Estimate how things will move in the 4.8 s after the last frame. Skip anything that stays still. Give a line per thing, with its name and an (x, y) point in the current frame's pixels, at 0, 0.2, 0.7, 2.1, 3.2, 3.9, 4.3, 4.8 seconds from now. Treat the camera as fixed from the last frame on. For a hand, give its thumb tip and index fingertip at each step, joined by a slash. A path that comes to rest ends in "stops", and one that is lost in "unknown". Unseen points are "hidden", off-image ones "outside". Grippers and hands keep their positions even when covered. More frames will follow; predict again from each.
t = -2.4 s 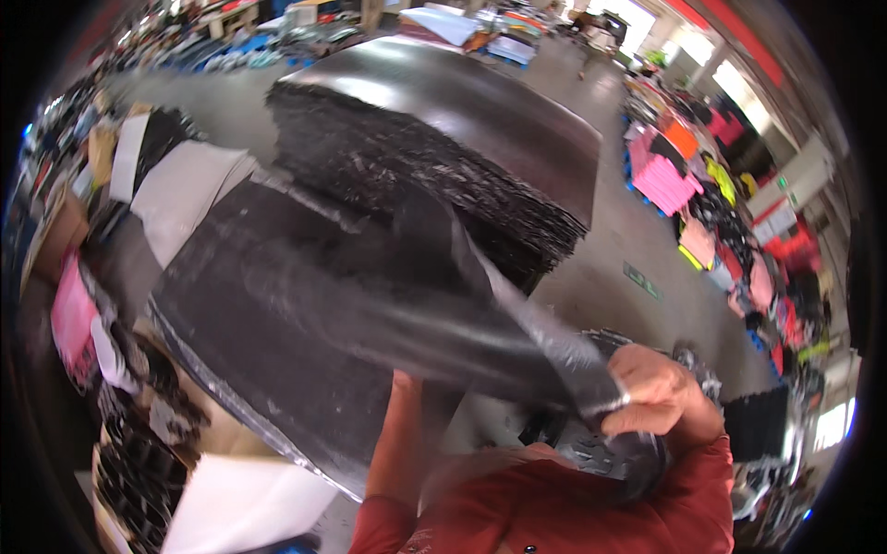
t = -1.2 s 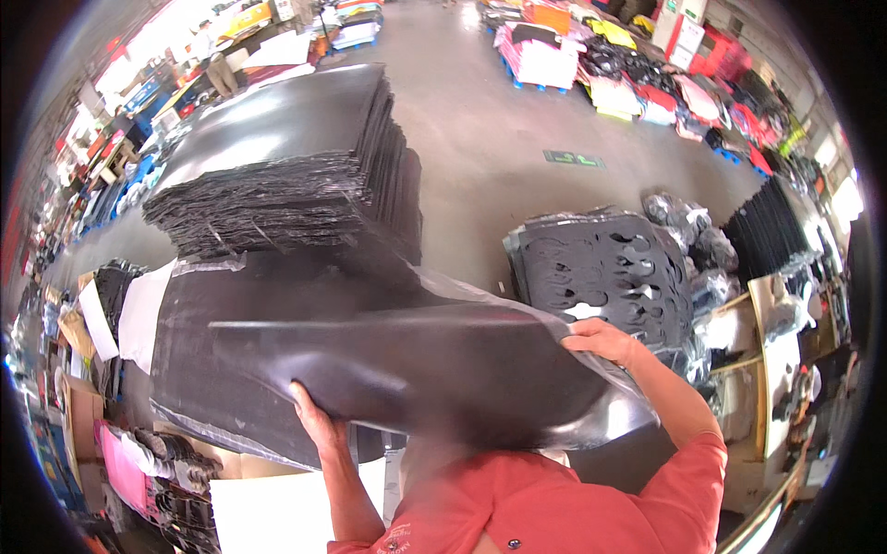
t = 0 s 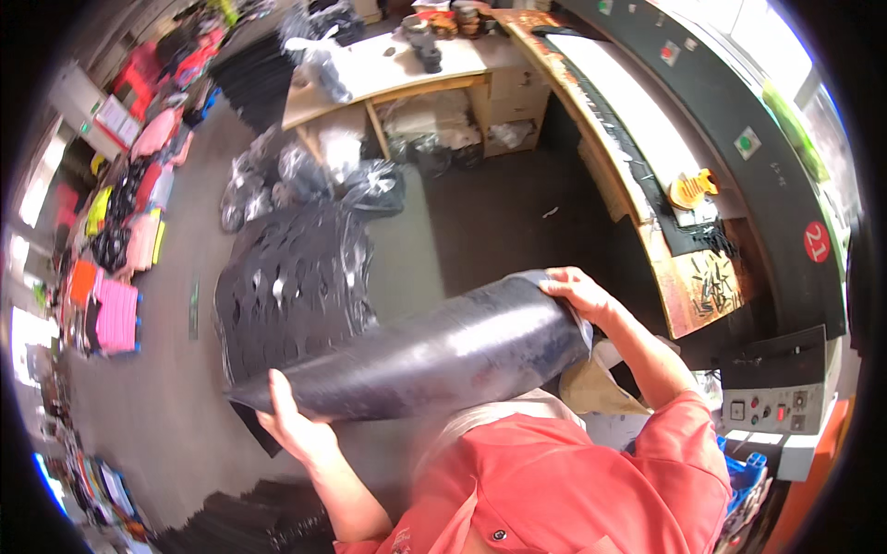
large black rubber sheet: (430, 357) (476, 176) (576, 161) (613, 128) (623, 178) (620, 140) (624, 145) (623, 147)
left hand: (271, 385)/(262, 374) (209, 184)/(225, 174) (483, 96)/(478, 94) (578, 45)/(576, 47) (580, 74)/(581, 76) (592, 63)/(590, 62) (605, 78)/(611, 70) (611, 84)/(617, 76)
right hand: (538, 294)/(530, 291) (650, 148)/(649, 133) (672, 276)/(675, 264) (655, 153)/(657, 161) (661, 184)/(678, 217) (655, 149)/(669, 171) (661, 158)/(667, 170) (665, 159)/(671, 171)

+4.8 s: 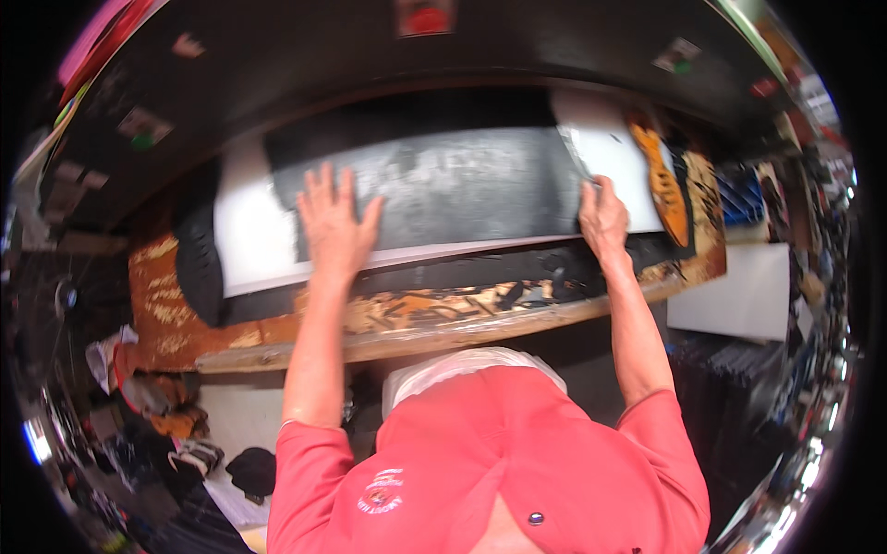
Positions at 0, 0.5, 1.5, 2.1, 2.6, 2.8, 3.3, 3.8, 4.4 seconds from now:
large black rubber sheet: (437, 180) (433, 183) (469, 191) stops
orange sole-shaped cutting die: (661, 183) (657, 170) (348, 170) (319, 171) (299, 189) (286, 202) hidden hidden hidden
worn wooden sliding press table: (443, 270) (443, 270) (443, 270) (443, 270) (443, 270) (428, 272) (474, 254) (448, 262) (434, 266)
left hand: (377, 200)/(344, 170) (372, 196)/(344, 170) (320, 232)/(300, 200) (325, 233)/(297, 200) (315, 249)/(297, 218) (370, 321)/(369, 316) (374, 305)/(367, 313) (376, 285)/(368, 293) (380, 291)/(372, 299)
right hand: (587, 186)/(594, 179) (654, 210)/(668, 178) (382, 236)/(386, 176) (348, 225)/(340, 171) (343, 195)/(345, 169) (411, 404)/(391, 411) (745, 185)/(725, 180) (584, 249)/(585, 256) (586, 257)/(586, 255)

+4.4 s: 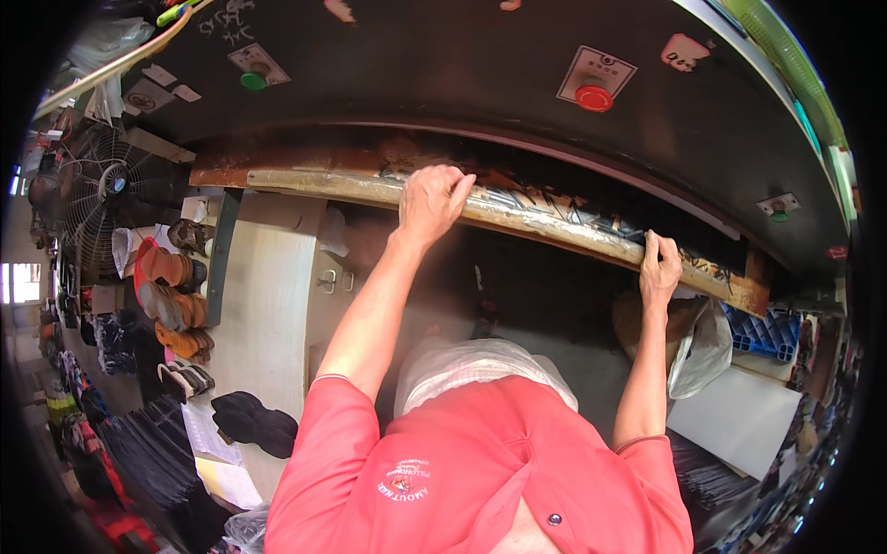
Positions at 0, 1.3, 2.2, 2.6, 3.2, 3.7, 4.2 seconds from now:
orange sole-shaped cutting die: hidden (441, 251) (495, 247) (502, 226) (493, 261) hidden hidden
worn wooden sliding press table: (513, 201) (377, 355) (377, 355) (377, 355) (490, 364) (521, 370) (507, 364)
left hand: (469, 180)/(457, 186) (435, 295)/(420, 245) (242, 276)/(220, 261) (392, 276)/(377, 243) (425, 373)/(419, 378) (416, 352)/(411, 352) (488, 377)/(477, 380)
right hand: (651, 236)/(650, 238) (455, 323)/(474, 252) (504, 320)/(523, 256) (493, 289)/(516, 238) (547, 292)/(570, 265) (736, 357)/(725, 351) (608, 365)/(609, 373)

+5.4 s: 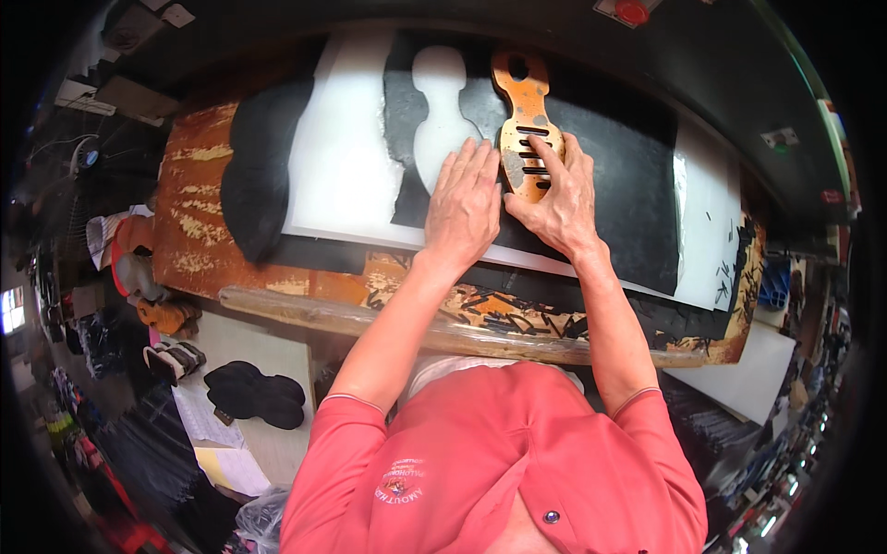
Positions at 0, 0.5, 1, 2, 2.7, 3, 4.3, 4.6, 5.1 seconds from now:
orange sole-shaped cutting die: (528, 127) (559, 143) (571, 150) (594, 171) hidden hidden (603, 159) (625, 158) (638, 154)
worn wooden sliding press table: (471, 263) (471, 263) (471, 263) (513, 270) (549, 280) (548, 292) (505, 270) stops
black cut rubber sole: hidden hidden (271, 146) (263, 163) stops
left hand: (493, 187)/(492, 153) (584, 243)/(560, 172) (260, 196)/(252, 185) (498, 318)/(499, 318) (486, 281)/(476, 287) (489, 279)/(471, 290) (574, 240)/(574, 222) (575, 231)/(571, 201) (616, 231)/(612, 232)
right hand: (517, 194)/(537, 139) (578, 201)/(573, 153) (595, 201)/(578, 154) (567, 205)/(591, 165) (717, 279)/(708, 283) (645, 291)/(644, 297) (579, 211)/(612, 163) (628, 208)/(634, 164) (649, 200)/(641, 165)

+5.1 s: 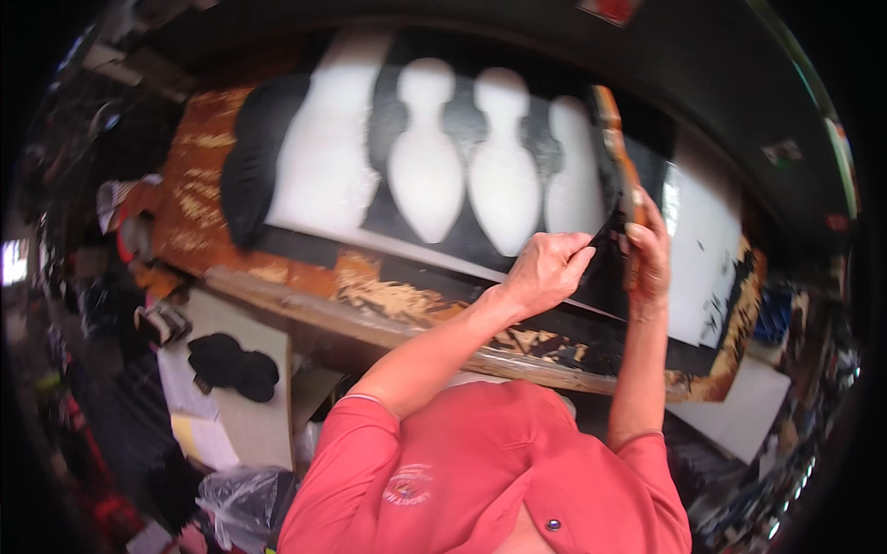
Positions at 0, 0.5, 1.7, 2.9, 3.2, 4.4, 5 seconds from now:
orange sole-shaped cutting die: (619, 173) (616, 178) (633, 197) hidden hidden (611, 309) (577, 339)
worn wooden sliding press table: (457, 277) (457, 277) (457, 277) (529, 279) (529, 285) (505, 275) (446, 351)
black cut rubber sole: (607, 208) (267, 154) (236, 259) stops
left hand: (588, 253)/(585, 254) (255, 199)/(251, 196) (474, 233)/(485, 210) (493, 311)/(480, 313) (492, 300)/(480, 296) (484, 344)/(468, 347) (494, 430)/(494, 427)
right hand: (628, 224)/(628, 187) (637, 222)/(632, 183) (603, 250)/(636, 213) (745, 311)/(744, 307) (752, 353)/(748, 348) (639, 357)/(634, 363) (551, 371)/(598, 346)

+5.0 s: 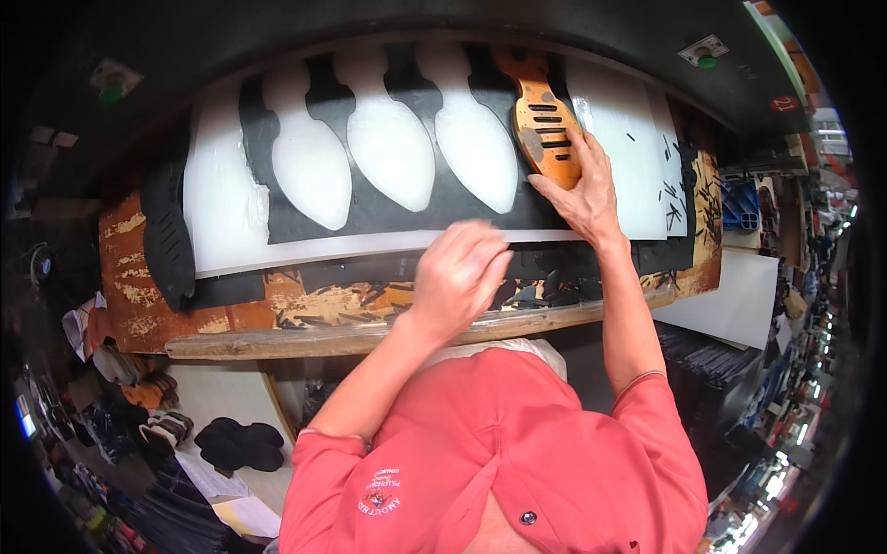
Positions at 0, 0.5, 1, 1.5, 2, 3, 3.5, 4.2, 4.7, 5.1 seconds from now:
large black rubber sheet: (416, 145) (416, 145) (416, 145) (416, 145) (416, 145) (416, 145) (416, 145) (414, 122) (407, 159) (430, 162)
orange sole-shaped cutting die: (543, 122) (548, 91) (552, 97) (619, 100) (655, 146) (636, 154) (629, 154) (625, 143) (622, 140) (641, 147)
black cut rubber sole: hidden hidden (508, 123) (365, 142) (372, 143) (167, 205) stops
left hand: (502, 259)/(499, 247) (523, 204)/(517, 167) (498, 152)/(499, 172) (325, 207)/(331, 201) (332, 201)/(339, 198) (155, 274)/(133, 280) (474, 213)/(471, 177) (481, 203)/(472, 196) (471, 332)/(453, 341) (487, 363)/(469, 364)
right hand: (536, 179)/(572, 131) (569, 139)/(565, 101) (574, 125)/(556, 101) (639, 155)/(620, 106) (682, 171)/(662, 147) (633, 158)/(645, 149) (657, 173)/(657, 160) (602, 175)/(637, 140) (600, 172)/(630, 139) (635, 168)/(643, 139)

